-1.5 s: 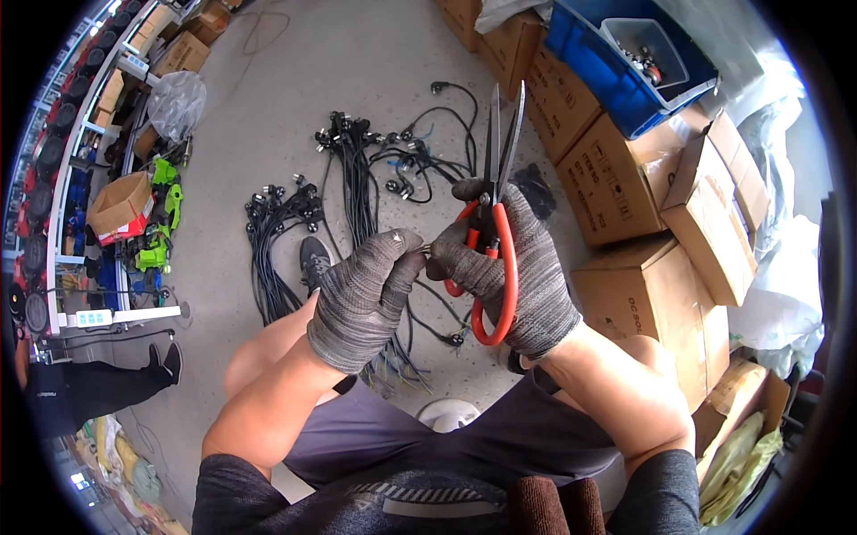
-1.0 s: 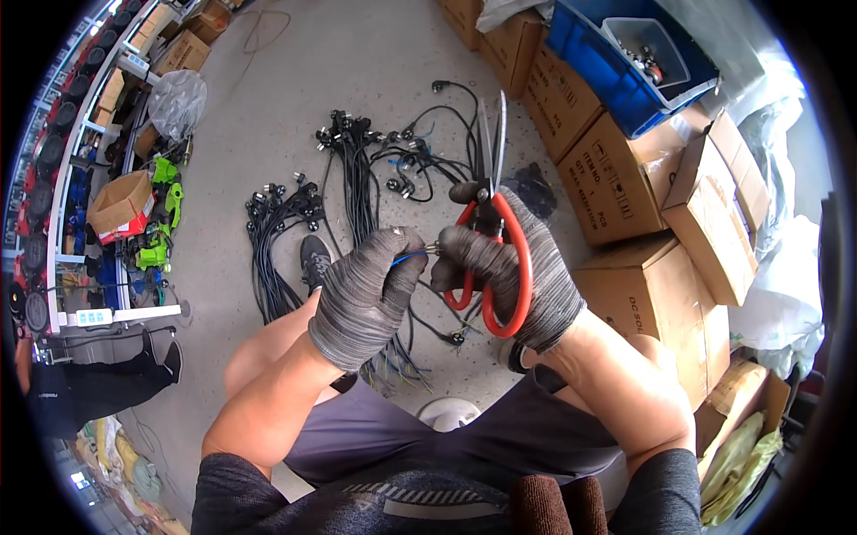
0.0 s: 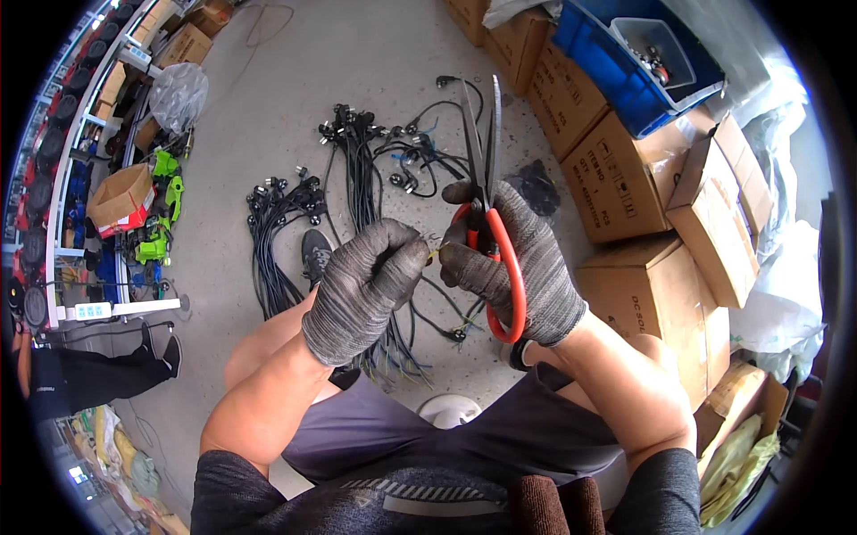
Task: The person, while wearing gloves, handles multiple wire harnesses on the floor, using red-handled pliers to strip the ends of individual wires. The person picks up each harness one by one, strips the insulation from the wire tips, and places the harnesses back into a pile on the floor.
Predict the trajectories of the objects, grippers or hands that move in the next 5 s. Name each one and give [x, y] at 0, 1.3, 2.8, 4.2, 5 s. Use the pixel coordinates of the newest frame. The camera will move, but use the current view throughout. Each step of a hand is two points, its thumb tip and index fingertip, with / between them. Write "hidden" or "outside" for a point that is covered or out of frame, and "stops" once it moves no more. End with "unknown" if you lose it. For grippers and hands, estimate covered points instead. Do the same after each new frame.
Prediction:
red-handled scissors: [486, 214] [466, 280] [531, 198] [587, 183] [431, 376]
black power cord: [414, 310] [413, 310] [212, 127] hidden hidden
black power cord: hidden hidden hidden [502, 97] [378, 255]
left hand: [421, 249]/[424, 252] [422, 254]/[432, 247] [52, 134]/[118, 28] [451, 122]/[453, 125] [366, 154]/[386, 154]
right hand: [449, 261]/[449, 194] [472, 296]/[463, 248] [513, 204]/[522, 187] [564, 173]/[554, 166] [435, 383]/[424, 356]

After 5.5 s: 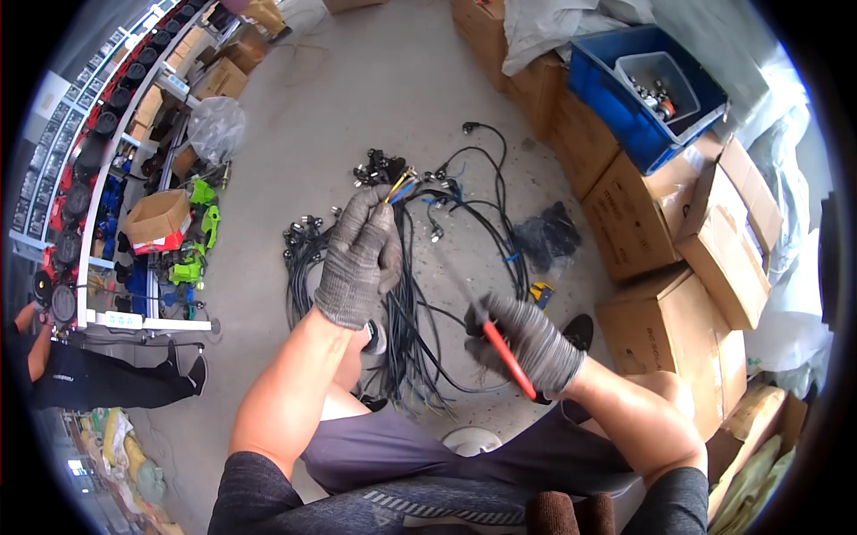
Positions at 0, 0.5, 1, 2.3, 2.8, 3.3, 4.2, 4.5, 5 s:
red-handled scissors: [490, 330] [521, 232] [510, 238] [467, 307] [511, 246] [525, 243] [596, 257] [597, 244] [581, 235]
black power cord: [422, 341] [460, 360] [439, 342] [425, 332] [393, 229] hidden hidden hidden hidden
black power cord: hidden hidden hidden hidden hidden hidden [495, 234] [494, 251] [521, 209]
left hand: [387, 206]/[397, 193] [441, 266]/[451, 257] [428, 256]/[426, 263] [413, 252]/[417, 259] [307, 52]/[324, 56] unknown
right hand: [475, 340]/[473, 323] [475, 249]/[488, 228] [475, 257]/[476, 230] [451, 327]/[454, 299] [493, 241]/[494, 246] [494, 242]/[499, 244] [588, 267]/[598, 250] [592, 258]/[600, 245] [573, 204]/[543, 221]

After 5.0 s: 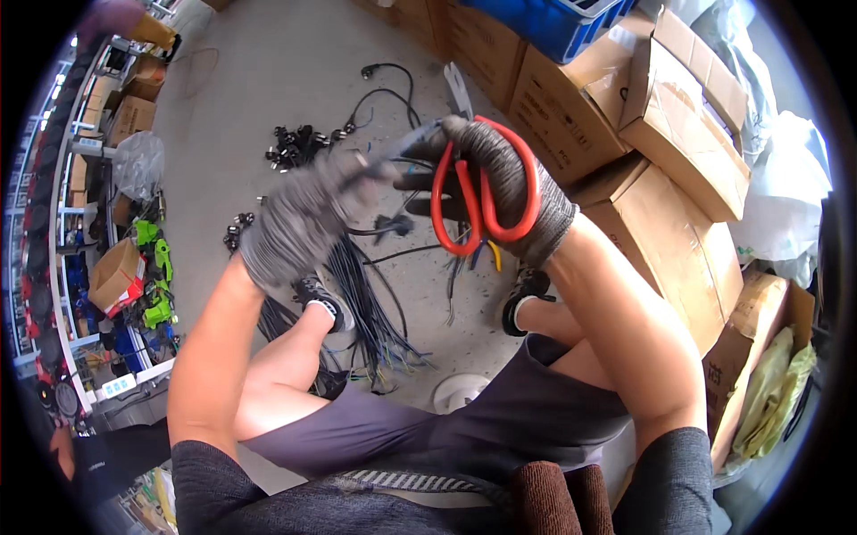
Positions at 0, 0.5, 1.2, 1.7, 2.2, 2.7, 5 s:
red-handled scissors: [475, 154] [399, 283] [407, 271] [388, 179] [384, 246] [370, 259] [496, 161]
black power cord: [402, 144] [367, 225] [330, 288] [368, 322] [351, 319] [354, 320] hidden
left hand: [365, 193]/[382, 161] [324, 190]/[375, 188] [243, 193]/[259, 193] [303, 225]/[324, 230] [270, 220]/[287, 228] [279, 226]/[293, 230] [432, 261]/[425, 247]
right hand: [448, 120]/[424, 151] [400, 310]/[386, 272] [387, 294]/[379, 267] [351, 229]/[350, 186] [376, 254]/[367, 224] [367, 272]/[351, 232] [489, 175]/[497, 145]

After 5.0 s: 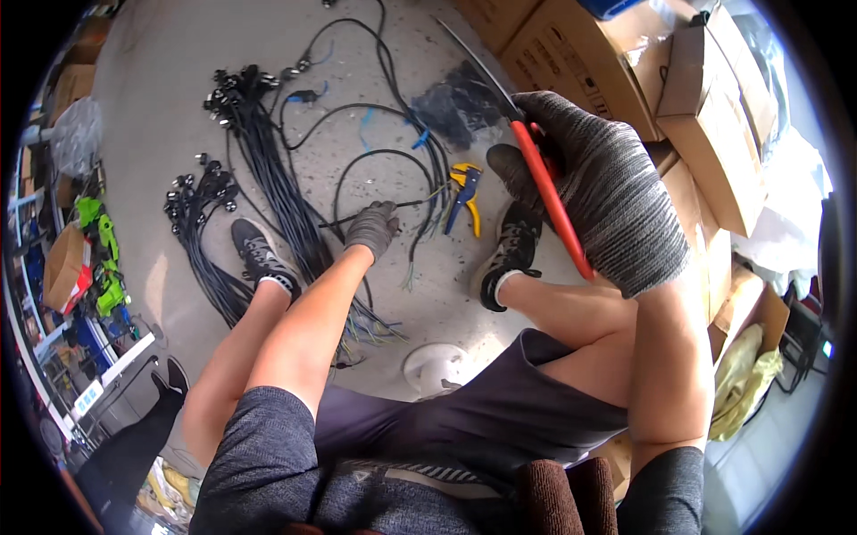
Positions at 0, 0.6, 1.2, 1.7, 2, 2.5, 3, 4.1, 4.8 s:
red-handled scissors: [522, 134] [504, 102] [459, 348] [483, 400] [364, 331] [325, 305] [382, 199] [338, 220] [325, 235]
black power cord: [382, 151] [356, 206] [134, 303] [290, 234] [305, 231] [284, 289] [240, 283] [271, 305] [250, 274]
left hand: [399, 217]/[392, 201] [306, 140]/[303, 121] unknown
right hand: [513, 155]/[524, 110] [491, 152]/[497, 85] [436, 417]/[408, 387] [468, 419]/[451, 386] [347, 346]/[350, 313] [298, 336]/[310, 323] [323, 244]/[321, 179] [296, 290]/[281, 211] [294, 311]/[269, 232]

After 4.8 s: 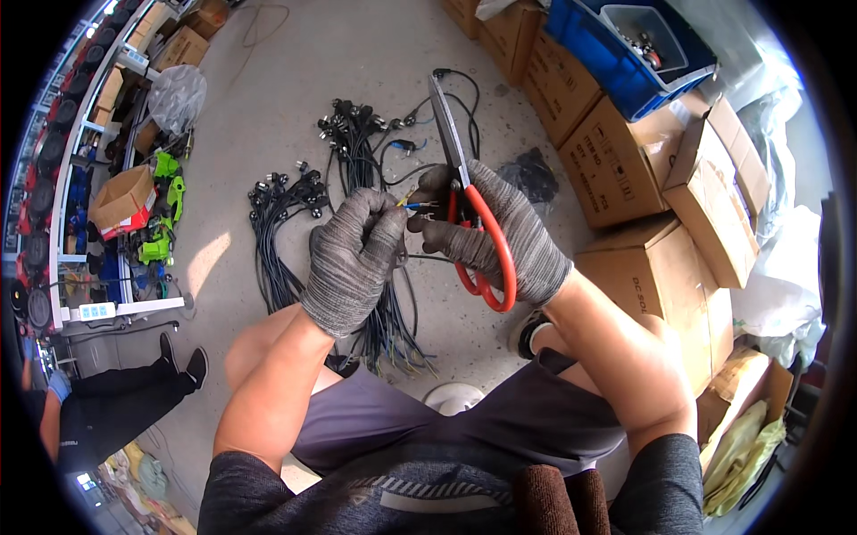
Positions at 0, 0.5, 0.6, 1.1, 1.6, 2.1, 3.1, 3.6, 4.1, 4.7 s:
red-handled scissors: [467, 194] [463, 196] [466, 193] [443, 234] [421, 246] [449, 225] [538, 180] [604, 176] [585, 183] [567, 188]
black power cord: [392, 217] [397, 216] [398, 218] [352, 214] [358, 226] [345, 181] [362, 288] hidden hidden hidden
black power cord: [422, 167] [422, 167] [422, 167] [422, 167] [422, 167] [422, 167] [422, 167] [422, 167] [503, 136] [553, 107]
left hand: [402, 211]/[399, 210] [400, 216]/[402, 212] [402, 218]/[402, 217] [368, 190]/[371, 196] [382, 200]/[386, 200] [368, 158]/[370, 166] [409, 383]/[416, 378] [445, 268]/[448, 257] [429, 186]/[435, 166] [483, 175]/[480, 169]
right hand: [431, 235]/[430, 186] [424, 231]/[434, 186] [429, 226]/[438, 187] [419, 248]/[426, 221] [398, 272]/[404, 248] [423, 241]/[424, 233] [511, 166]/[511, 180] [584, 174]/[580, 174] [567, 200]/[571, 172] [552, 193]/[549, 188]

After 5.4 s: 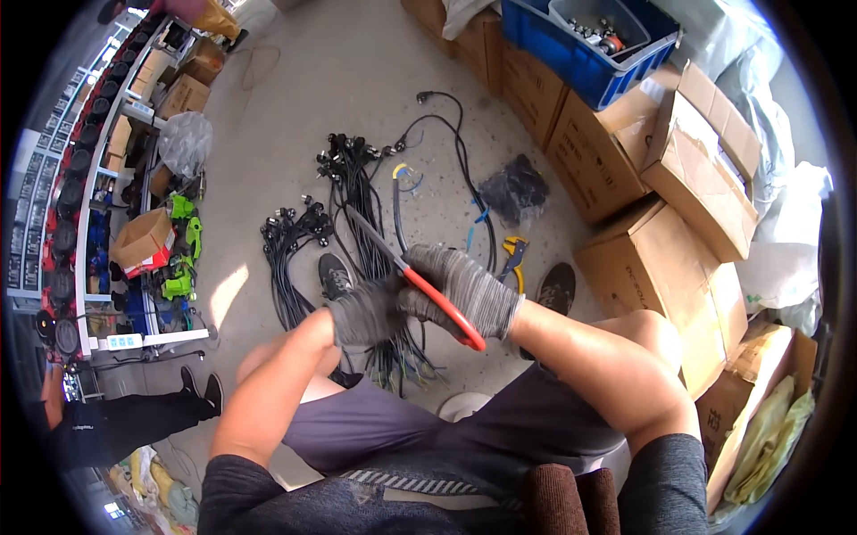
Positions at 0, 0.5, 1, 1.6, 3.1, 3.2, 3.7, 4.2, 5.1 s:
red-handled scissors: [412, 277] [413, 339] [437, 261] [424, 270] [482, 210] [477, 204] [532, 154] [559, 181] [566, 187]
black power cord: [399, 234] [343, 263] [309, 277] [297, 273] [293, 258] [341, 271] [392, 282] hidden hidden
black power cord: [422, 272] [422, 272] [422, 272] [422, 272] [422, 272] [422, 272] [422, 272] [430, 268] [423, 301]
left hand: [409, 301]/[420, 289] [337, 198]/[349, 188] [328, 214]/[329, 214] [358, 230]/[362, 226] [282, 249]/[291, 226] [380, 317]/[379, 311] [448, 366]/[453, 364] [477, 283]/[476, 275] [466, 306]/[467, 299]
right hand: [407, 300]/[403, 277] [413, 340]/[403, 317] [421, 287]/[417, 256] [412, 296]/[407, 259] [443, 215]/[452, 213] [453, 211]/[461, 210] [517, 162]/[524, 159] [552, 198]/[555, 171] [554, 199]/[563, 173]

